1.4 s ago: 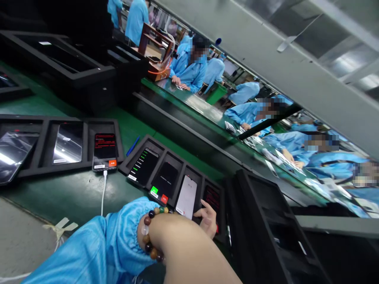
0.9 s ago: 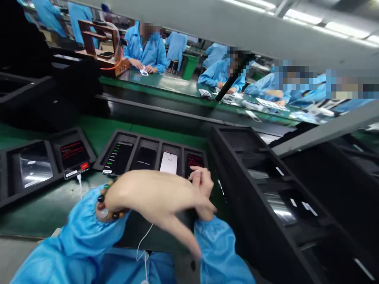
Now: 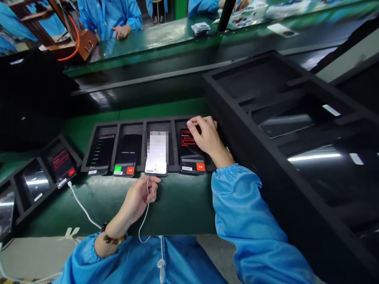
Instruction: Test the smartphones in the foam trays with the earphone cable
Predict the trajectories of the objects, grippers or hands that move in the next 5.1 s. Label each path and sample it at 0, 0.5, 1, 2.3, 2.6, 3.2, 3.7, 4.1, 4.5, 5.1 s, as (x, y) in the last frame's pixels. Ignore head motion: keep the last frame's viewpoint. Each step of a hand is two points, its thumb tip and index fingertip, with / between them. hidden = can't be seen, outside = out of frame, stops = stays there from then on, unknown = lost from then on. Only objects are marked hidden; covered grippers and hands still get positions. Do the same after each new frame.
white earphone cable: (144, 219) (146, 219) (147, 221) (147, 221) (147, 221) (147, 221) (147, 221) (147, 221) (147, 221) (153, 221)
left hand: (153, 176)/(158, 182) (152, 183)/(148, 189) (176, 184)/(170, 157) (167, 178)/(160, 155) (178, 187)/(172, 161) (172, 179)/(165, 159) (172, 179)/(163, 157) (165, 173)/(157, 155) (167, 181)/(163, 172) (156, 176)/(154, 182)

